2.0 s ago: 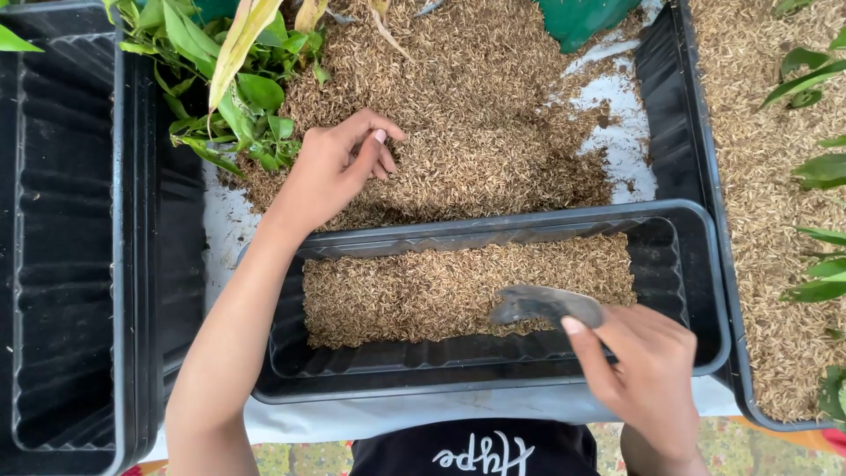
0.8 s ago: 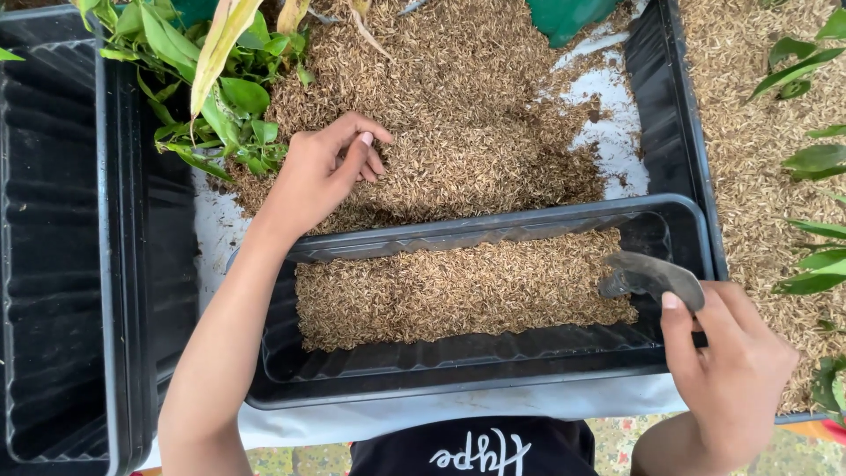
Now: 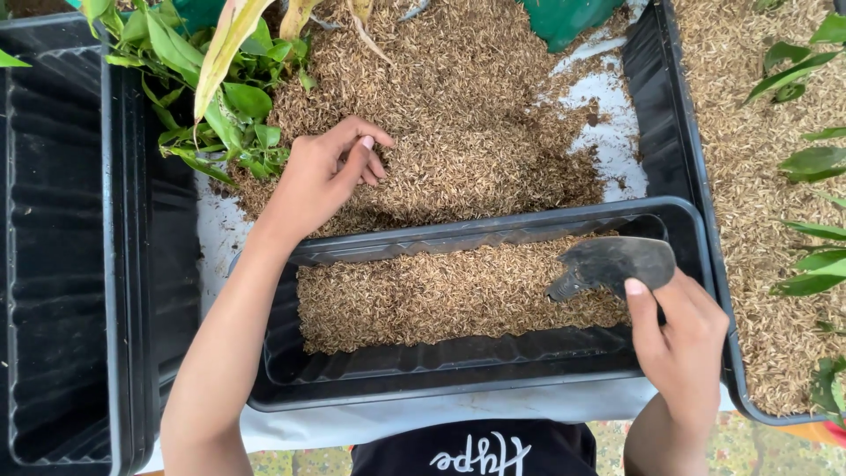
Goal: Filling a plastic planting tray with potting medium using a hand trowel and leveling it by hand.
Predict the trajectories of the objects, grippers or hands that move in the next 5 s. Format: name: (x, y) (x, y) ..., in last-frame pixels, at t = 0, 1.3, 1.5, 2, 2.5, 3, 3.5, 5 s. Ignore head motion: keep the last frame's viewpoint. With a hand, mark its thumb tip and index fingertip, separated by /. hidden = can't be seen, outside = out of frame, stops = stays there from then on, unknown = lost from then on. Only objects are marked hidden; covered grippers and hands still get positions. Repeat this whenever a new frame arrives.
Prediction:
dark hand trowel: (624, 266) (577, 234) (593, 144) (516, 5) outside (454, 6) outside (488, 14)
left hand: (363, 145)/(389, 146) (359, 146)/(388, 146) (365, 141)/(390, 141) (355, 138)/(383, 133) (343, 125)/(369, 120) (340, 124)/(365, 116) stops
right hand: (639, 281)/(628, 270) (618, 272)/(609, 257) (629, 192)/(639, 163) (563, 60)/(548, 9) outside (509, 11)/outside (458, 22)/outside (514, 25)/(505, 7)

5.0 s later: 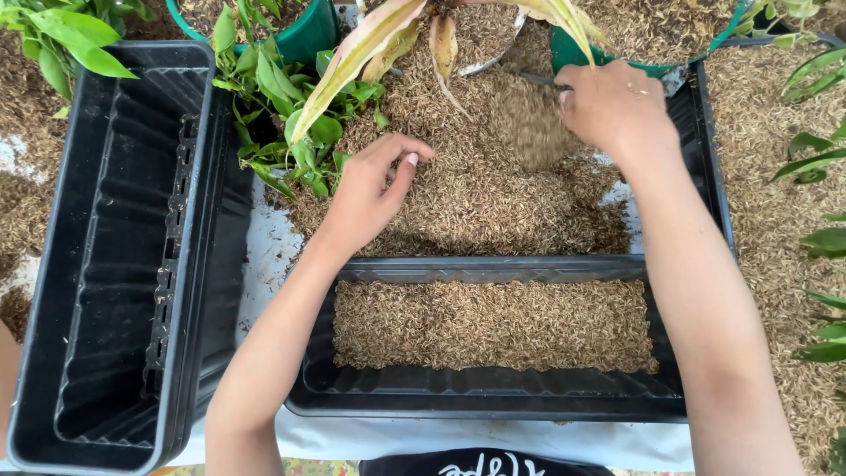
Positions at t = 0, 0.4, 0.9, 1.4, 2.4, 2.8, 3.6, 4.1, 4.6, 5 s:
dark hand trowel: (545, 81) (615, 108) (598, 138) (586, 148) (559, 143) (557, 139) (558, 138) (569, 132) stops
left hand: (410, 158)/(434, 156) (409, 162)/(431, 154) (410, 159)/(424, 137) (416, 165)/(428, 140) (426, 185)/(433, 147) (427, 184)/(433, 147) (428, 183)/(432, 149) (427, 180)/(435, 149) (423, 171)/(435, 145) (420, 165)/(433, 143)
right hand: (569, 93)/(560, 76) (634, 126)/(647, 114) (603, 145)/(609, 129) (586, 151)/(605, 164) (558, 133)/(569, 158) (555, 129)/(568, 155) (562, 121)/(561, 147) (571, 110)/(577, 146) (588, 147)/(593, 104) (585, 158)/(609, 136)

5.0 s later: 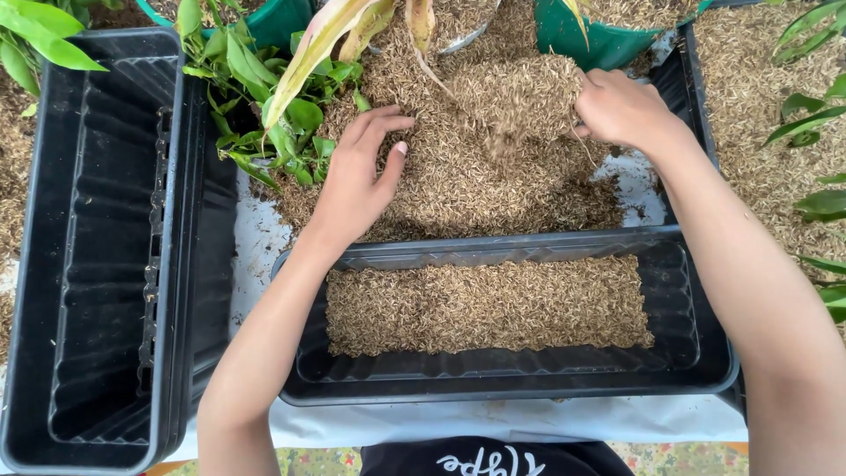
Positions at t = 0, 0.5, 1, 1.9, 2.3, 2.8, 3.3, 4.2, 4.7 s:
dark hand trowel: (555, 100) (528, 155) (459, 266) (497, 228) (622, 117) (598, 137) (552, 127) (539, 122) (538, 124)
left hand: (399, 145)/(412, 121) (374, 139)/(401, 113) (356, 118)/(384, 98) (378, 135)/(399, 119) (393, 145)/(415, 128) (391, 138)/(408, 117) (399, 150)/(420, 127) stops
right hand: (573, 132)/(596, 107) (571, 145)/(566, 151) (477, 242)/(477, 243) (538, 224)/(554, 229) (657, 130)/(665, 113) (616, 123)/(649, 162) (553, 125)/(563, 132) (540, 125)/(543, 129) (541, 120)/(543, 128)

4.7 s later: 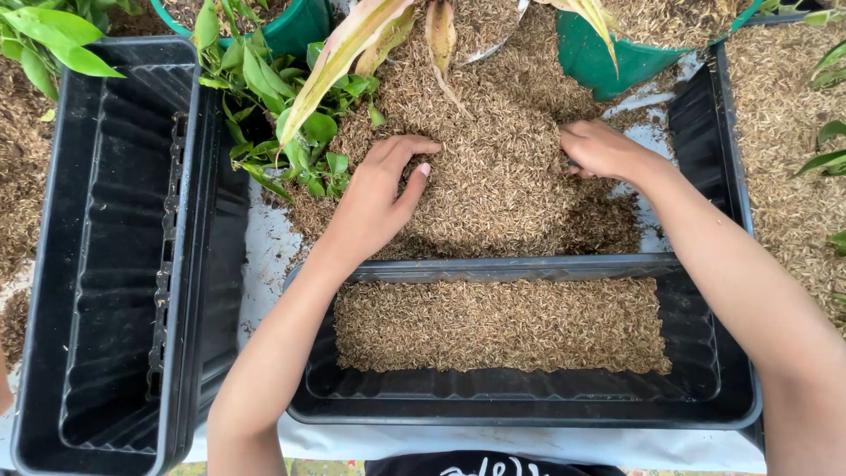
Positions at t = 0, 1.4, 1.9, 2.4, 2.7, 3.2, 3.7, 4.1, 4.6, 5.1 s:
dark hand trowel: (556, 139) (568, 139) (584, 143) (557, 263) (542, 314) (577, 300) (658, 158) (648, 155) (628, 192) (603, 187)
left hand: (418, 169)/(439, 148) (418, 174)/(440, 153) (420, 173)/(440, 156) (420, 174)/(439, 156) (420, 174)/(439, 155) (420, 176)/(439, 156) (423, 178)/(441, 159) (440, 172)/(453, 152) (513, 170)/(533, 153) (493, 190)/(514, 164)
right hand: (561, 135)/(562, 142) (589, 133)/(579, 116) (610, 128)/(598, 118) (584, 242)/(609, 276) (568, 304)/(571, 285) (613, 304)/(661, 303) (681, 152)/(707, 176) (704, 187)/(690, 188) (643, 181)/(670, 203) (610, 186)/(630, 180)

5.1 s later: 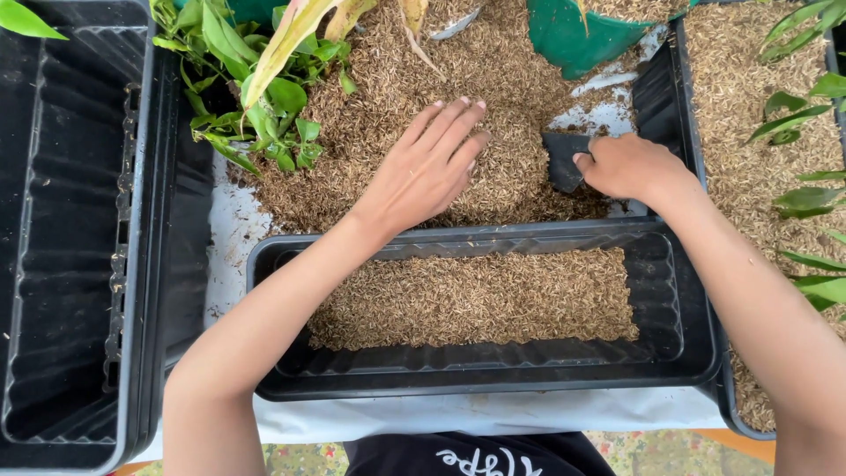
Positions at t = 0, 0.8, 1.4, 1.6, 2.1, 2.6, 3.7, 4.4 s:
dark hand trowel: (571, 160) (568, 158) (570, 158) (567, 157) (569, 158) (617, 173) (587, 220) (576, 222)
black rectangular planting tray: (482, 308) (485, 306) (430, 314) (429, 315) (423, 314) (420, 316) (400, 330) (397, 320)
left hand: (465, 160)/(485, 132) (318, 255)/(293, 207) (205, 264)/(213, 229) (207, 230)/(205, 201) (425, 240)/(443, 230) (428, 250)/(438, 235) (416, 264)/(415, 260) (413, 250)/(424, 242)
right hand: (577, 158)/(596, 154) (570, 153)/(607, 193) (575, 153)/(607, 180) (570, 148)/(608, 186) (578, 153)/(596, 145) (641, 208)/(651, 182) (582, 258)/(599, 228) (576, 258)/(579, 204)

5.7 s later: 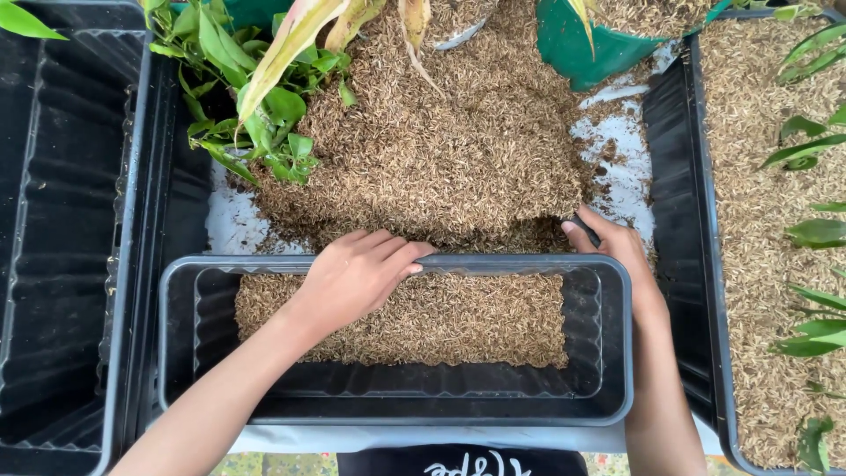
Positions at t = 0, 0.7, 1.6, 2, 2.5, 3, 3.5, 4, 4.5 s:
dark hand trowel: (571, 219) (568, 211) (589, 202) (594, 211) (599, 257) (585, 358) (544, 348) (553, 352) (560, 357)
right hand: (569, 227)/(578, 203) (581, 221)/(589, 201) (605, 224)/(617, 197) (612, 240)/(624, 207) (628, 300)/(632, 271) (627, 406)/(612, 346) (604, 404)/(573, 345) (617, 407)/(584, 353) (629, 418)/(586, 365)

